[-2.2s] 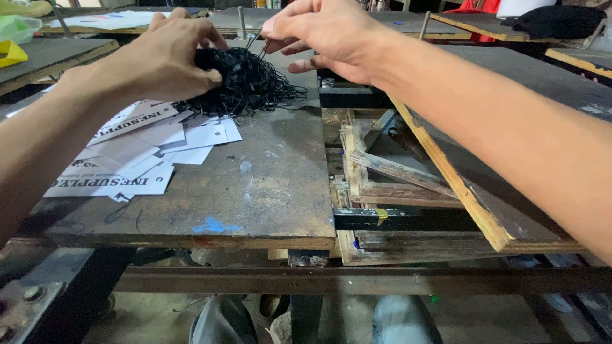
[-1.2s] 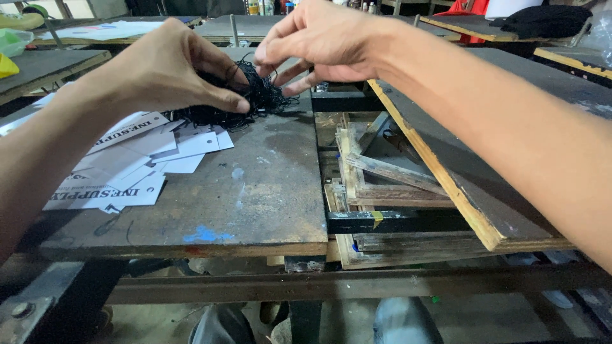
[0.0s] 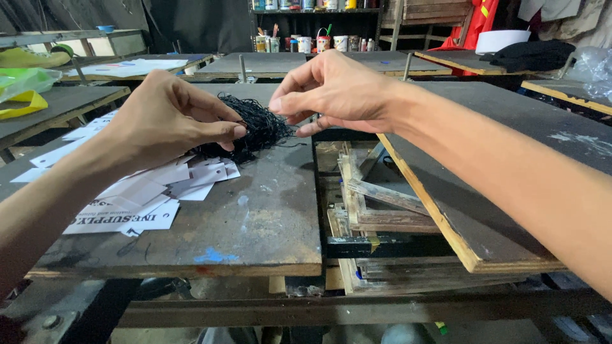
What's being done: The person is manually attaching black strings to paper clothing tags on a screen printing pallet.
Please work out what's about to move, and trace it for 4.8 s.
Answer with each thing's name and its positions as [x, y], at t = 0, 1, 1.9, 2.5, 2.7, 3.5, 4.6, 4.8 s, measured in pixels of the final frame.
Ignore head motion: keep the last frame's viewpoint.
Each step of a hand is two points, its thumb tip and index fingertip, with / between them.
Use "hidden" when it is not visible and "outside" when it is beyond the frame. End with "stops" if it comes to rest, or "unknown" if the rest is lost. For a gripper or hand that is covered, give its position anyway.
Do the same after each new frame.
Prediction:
black tag string: [260, 117] [251, 89] [254, 100] [255, 128] [248, 139] [291, 147] [268, 181] [270, 178]
left hand: [247, 133]/[244, 129] [268, 98]/[267, 95] [232, 102]/[236, 105] [222, 153]/[227, 162] [211, 165]/[211, 169] [155, 163]/[156, 146] [231, 158]/[216, 146] [222, 142]/[219, 127]
right hand: [270, 110]/[271, 113] [245, 77]/[250, 87] [269, 104]/[267, 103] [276, 118]/[282, 124] [282, 130]/[288, 135] [284, 145]/[290, 143] [236, 169]/[234, 162] [237, 157]/[241, 161]

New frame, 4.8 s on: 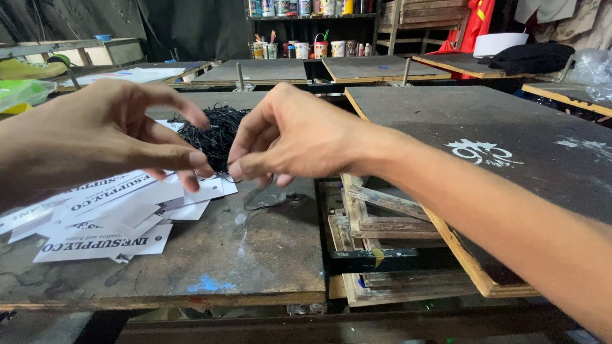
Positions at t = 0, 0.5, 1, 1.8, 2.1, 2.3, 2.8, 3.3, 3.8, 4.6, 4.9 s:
tangled bundle of black strings: [218, 136] [218, 136] [218, 136] [218, 136] [218, 136] [218, 136] [218, 136] [218, 136] [218, 136] [220, 164] [243, 163]
white printed paper tag: hidden [151, 190] [152, 197] [227, 130] [230, 168] [230, 172] [243, 157] [235, 146] [186, 175] [150, 158] [178, 140]
black tag string: [263, 198] [266, 191] [268, 191] [256, 187] [254, 190] [252, 190] [260, 190] [261, 192] [264, 191] hidden hidden
left hand: [212, 160]/[209, 144] [175, 187]/[173, 185] [178, 196]/[167, 188] [229, 131]/[217, 123] [216, 176]/[228, 164] [194, 100]/[218, 155] [245, 159]/[241, 143] [224, 172]/[244, 138] [182, 199]/[179, 170] [154, 181]/[148, 153] [176, 159]/[178, 129]
right hand: [227, 177]/[232, 180] [243, 167]/[250, 175] [241, 171]/[246, 176] [238, 116]/[233, 129] [235, 141]/[238, 150] [237, 136]/[239, 152] [235, 136]/[232, 142] [241, 153]/[239, 162] [237, 134]/[241, 143] [227, 142]/[237, 150] [242, 141]/[245, 144]

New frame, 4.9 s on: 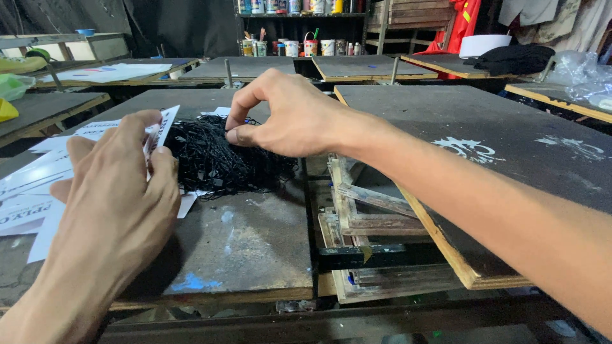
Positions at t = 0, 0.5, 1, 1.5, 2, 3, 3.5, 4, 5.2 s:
tangled bundle of black strings: [228, 156] [247, 163] stops
white printed paper tag: [161, 134] [194, 128] [207, 142] [214, 132] [222, 140] [212, 180] [220, 179] [232, 175] [182, 161]
black tag string: hidden hidden [247, 149] [247, 148] [241, 148] [234, 134] [231, 138] [235, 124] [223, 101]
left hand: [159, 153]/[161, 123] [187, 150]/[201, 109] [232, 143]/[246, 122] [223, 140]/[244, 115] [224, 129]/[242, 119] [228, 124]/[236, 144] [231, 136]/[230, 109] [234, 138]/[237, 117] [148, 129]/[152, 118]
right hand: [228, 135]/[231, 139] [218, 145]/[222, 148] [229, 133]/[232, 139] [232, 124]/[234, 135] [229, 126]/[230, 139] [228, 139]/[226, 144] [228, 137]/[223, 125] [232, 118]/[233, 121] [287, 83]/[289, 89]

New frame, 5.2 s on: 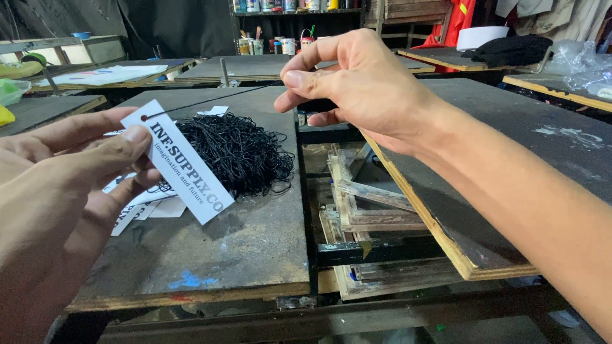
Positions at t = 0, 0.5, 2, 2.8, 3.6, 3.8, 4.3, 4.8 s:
white printed paper tag: [179, 161] [168, 162] [238, 127] [215, 118] [429, 86] [471, 144] [510, 159] [495, 154]
black tag string: [218, 98] [220, 97] [216, 135] [204, 133] [427, 94] [450, 160] [477, 167] [475, 165]
left hand: [143, 129]/[147, 118] [132, 132]/[135, 118] [204, 104]/[209, 112] [176, 90]/[169, 97] [201, 128]/[205, 144] [202, 133]/[211, 151] [210, 136]/[215, 153] [197, 145]/[198, 156]
right hand: [283, 79]/[285, 85] [305, 77]/[306, 84] [221, 141]/[224, 156] [225, 149]/[236, 158] [448, 106]/[439, 101] [481, 157]/[480, 134] [521, 169]/[528, 155] [513, 162]/[512, 169]

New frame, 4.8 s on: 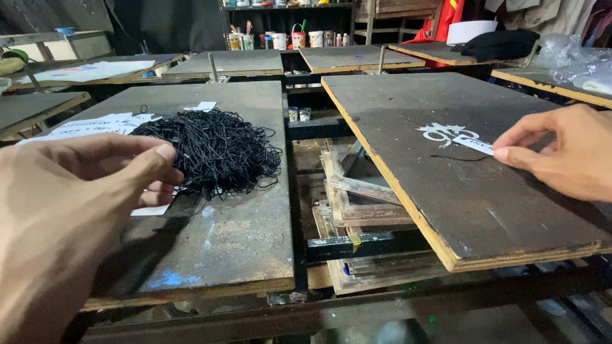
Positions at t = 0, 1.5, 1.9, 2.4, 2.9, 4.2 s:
white printed paper tag: [480, 145] [480, 142] [443, 135] [443, 136] [450, 139] [450, 139]
black tag string: [461, 157] [459, 150] [441, 143] [437, 142] [429, 141] [429, 141]
left hand: [175, 138]/[177, 150] [176, 191]/[191, 203] [186, 185]/[198, 199] [179, 189]/[190, 205] [216, 174]/[201, 167] [214, 143]/[214, 166]
right hand: [498, 153]/[498, 160] [495, 145]/[495, 146] [470, 140]/[458, 139] [473, 145]/[468, 140] [272, 167]/[265, 163] [213, 148]/[227, 157]

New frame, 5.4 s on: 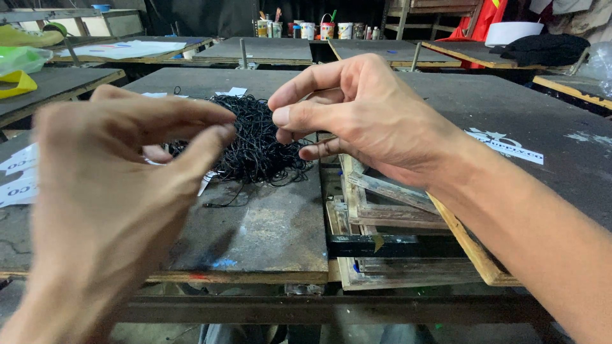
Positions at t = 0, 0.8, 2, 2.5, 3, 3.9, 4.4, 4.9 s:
black tag string: [253, 122] [189, 181] [244, 192] [247, 187] [261, 198] [260, 176] [276, 155] [286, 151]
white printed paper tag: hidden hidden [91, 187] [139, 165] [212, 176] [219, 157] [240, 152] [250, 157]
left hand: [214, 128]/[237, 122] [204, 142]/[210, 214] [129, 190]/[121, 163] [114, 170]/[43, 66] [208, 154]/[132, 86] [223, 114]/[234, 112] [278, 107]/[265, 112] [290, 122]/[284, 124]
right hand: [272, 119]/[271, 115] [253, 173]/[237, 147] [253, 170]/[245, 155] [246, 136]/[254, 152] [247, 153]/[245, 157] [256, 136]/[260, 143] [270, 122]/[269, 142] [272, 125]/[271, 139]

